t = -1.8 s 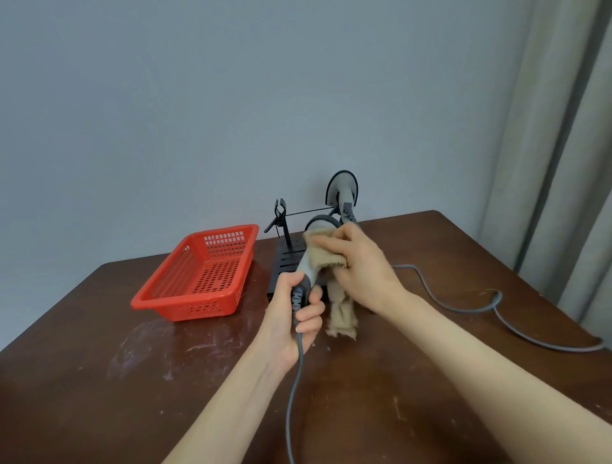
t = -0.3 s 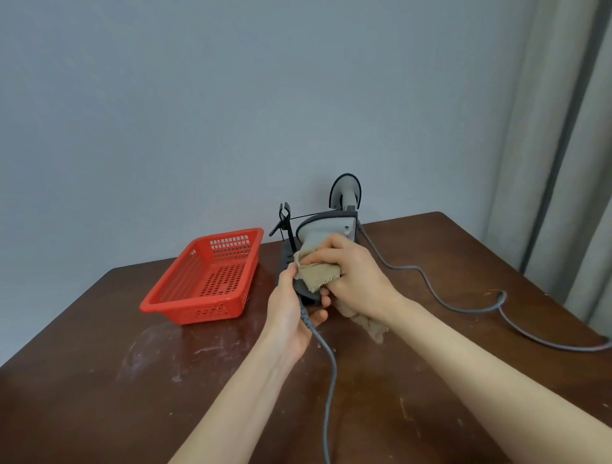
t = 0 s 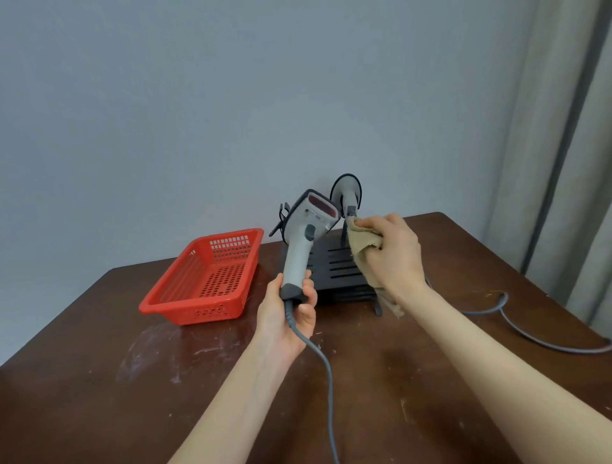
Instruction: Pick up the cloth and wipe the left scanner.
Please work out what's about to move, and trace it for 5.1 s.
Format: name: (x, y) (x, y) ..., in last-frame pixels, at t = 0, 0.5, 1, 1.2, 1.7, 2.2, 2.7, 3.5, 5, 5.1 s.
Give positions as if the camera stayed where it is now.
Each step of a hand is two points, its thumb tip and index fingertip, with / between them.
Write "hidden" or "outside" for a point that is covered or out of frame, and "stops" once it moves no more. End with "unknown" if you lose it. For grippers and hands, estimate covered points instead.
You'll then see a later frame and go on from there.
gray corded barcode scanner: (303, 239) (308, 241) (321, 246) (322, 249) (331, 256) (335, 265) (332, 265) (322, 265) (318, 259) (319, 259)
beige cloth: (367, 256) (334, 271) (365, 255) (365, 254) (367, 226) (353, 238) (346, 240) (359, 244) (381, 248) (365, 230)
left hand: (287, 272)/(315, 275) (288, 272)/(318, 275) (308, 274)/(329, 284) (315, 259)/(330, 266) (327, 251)/(343, 270) (334, 259)/(347, 279) (329, 260)/(341, 277) (323, 259)/(332, 273) (314, 254)/(324, 267) (318, 254)/(326, 267)
right hand: (369, 238)/(354, 218) (335, 268)/(314, 256) (351, 220)/(355, 222) (348, 223)/(354, 220) (366, 220)/(350, 210) (356, 233)/(338, 222) (342, 234)/(323, 226) (360, 235)/(341, 226) (364, 219)/(352, 215) (360, 222)/(346, 211)

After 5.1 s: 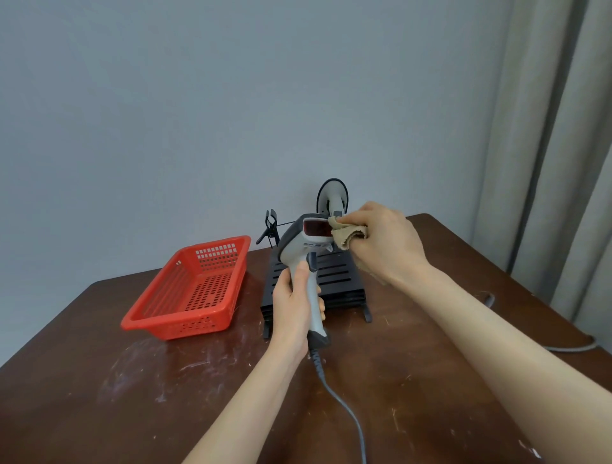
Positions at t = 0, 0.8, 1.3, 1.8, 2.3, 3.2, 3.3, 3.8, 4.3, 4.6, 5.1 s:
gray corded barcode scanner: (305, 267) (306, 270) (299, 270) (297, 274) (284, 280) (294, 262) (290, 266) (288, 276) (294, 274) stops
beige cloth: (350, 236) (340, 239) (333, 246) (341, 277) (347, 281) (326, 282) (322, 283) (337, 272) (307, 231) (322, 229) (323, 249)
left hand: (304, 262)/(313, 275) (305, 265)/(304, 271) (297, 265)/(296, 271) (294, 269)/(296, 276) (281, 273)/(292, 286) (294, 257)/(299, 266) (290, 261)/(296, 268) (285, 271)/(301, 280) (294, 270)/(302, 282) (294, 270)/(296, 278) (294, 271)/(290, 276)
right hand: (345, 228)/(330, 218) (339, 232)/(320, 232) (338, 239)/(315, 225) (324, 249)/(293, 231) (348, 255)/(337, 252) (313, 267)/(335, 277) (315, 267)/(330, 275) (333, 243)/(320, 235) (308, 240)/(287, 227) (324, 241)/(303, 226) (318, 238)/(297, 226)

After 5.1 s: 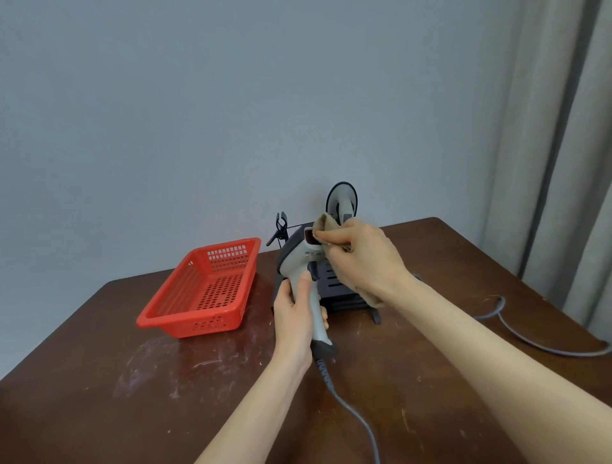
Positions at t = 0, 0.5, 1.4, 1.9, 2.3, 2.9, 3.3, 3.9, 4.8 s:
beige cloth: (335, 251) (352, 266) (357, 269) (344, 273) (360, 276) (320, 278) (329, 277) (344, 278) (357, 280)
left hand: (306, 272)/(301, 277) (305, 270)/(302, 277) (305, 270)/(295, 276) (304, 269)/(297, 274) (305, 266)/(304, 272) (300, 271)/(314, 278) (304, 267)/(300, 269) (305, 264)/(305, 274) (303, 264)/(303, 273)
right hand: (330, 240)/(309, 228) (340, 240)/(318, 236) (342, 237)/(324, 238) (313, 239)/(301, 229) (331, 237)/(313, 238) (312, 241)/(297, 226) (315, 240)/(298, 230) (334, 240)/(311, 225) (345, 242)/(320, 234)

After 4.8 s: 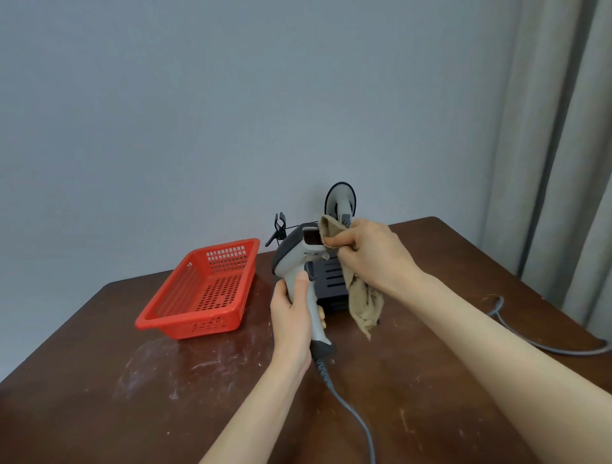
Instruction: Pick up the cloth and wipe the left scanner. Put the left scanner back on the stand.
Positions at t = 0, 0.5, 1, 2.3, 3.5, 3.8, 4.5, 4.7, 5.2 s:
gray corded barcode scanner: (302, 276) (305, 274) (306, 273) (293, 273) (301, 280) (293, 276) (286, 244) (288, 235) (277, 188)
beige cloth: (355, 280) (350, 275) (339, 276) (372, 282) (366, 281) (388, 292) (370, 332) stops
left hand: (301, 264)/(301, 274) (307, 261)/(305, 270) (303, 265)/(288, 263) (294, 269)/(301, 278) (301, 275)/(307, 288) (294, 269)/(299, 280) (286, 262)/(292, 246) (287, 252)/(294, 233) (280, 197)/(283, 190)
right hand: (342, 242)/(317, 235) (338, 236)/(321, 242) (328, 241)/(307, 231) (372, 244)/(362, 245) (347, 237)/(329, 233) (371, 252)/(348, 249) (371, 307)/(349, 298) (340, 275)/(335, 272) (265, 203)/(282, 188)

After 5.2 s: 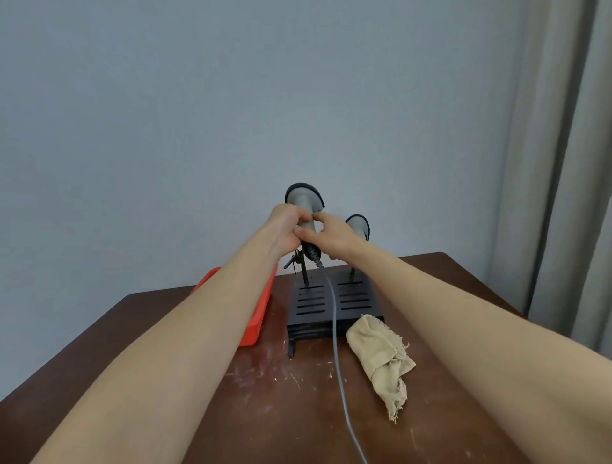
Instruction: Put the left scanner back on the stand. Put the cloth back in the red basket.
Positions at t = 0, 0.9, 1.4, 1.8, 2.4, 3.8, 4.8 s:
gray corded barcode scanner: (306, 215) (301, 225) (302, 231) (302, 231) (299, 244) stops
beige cloth: (382, 361) (382, 361) (382, 361) (382, 361) (382, 361) (382, 361) (332, 297)
left hand: (305, 223)/(309, 217) (312, 270)/(278, 255) (306, 268)/(297, 268) (308, 268)/(300, 270) (303, 272)/(300, 272) (322, 279)/(325, 270) (325, 276)/(319, 272)
right hand: (294, 228)/(307, 216) (291, 229)/(297, 237) (294, 233)/(301, 240) (294, 236)/(304, 243) (293, 248)/(300, 252) (337, 278)/(349, 283) (330, 283)/(333, 276)

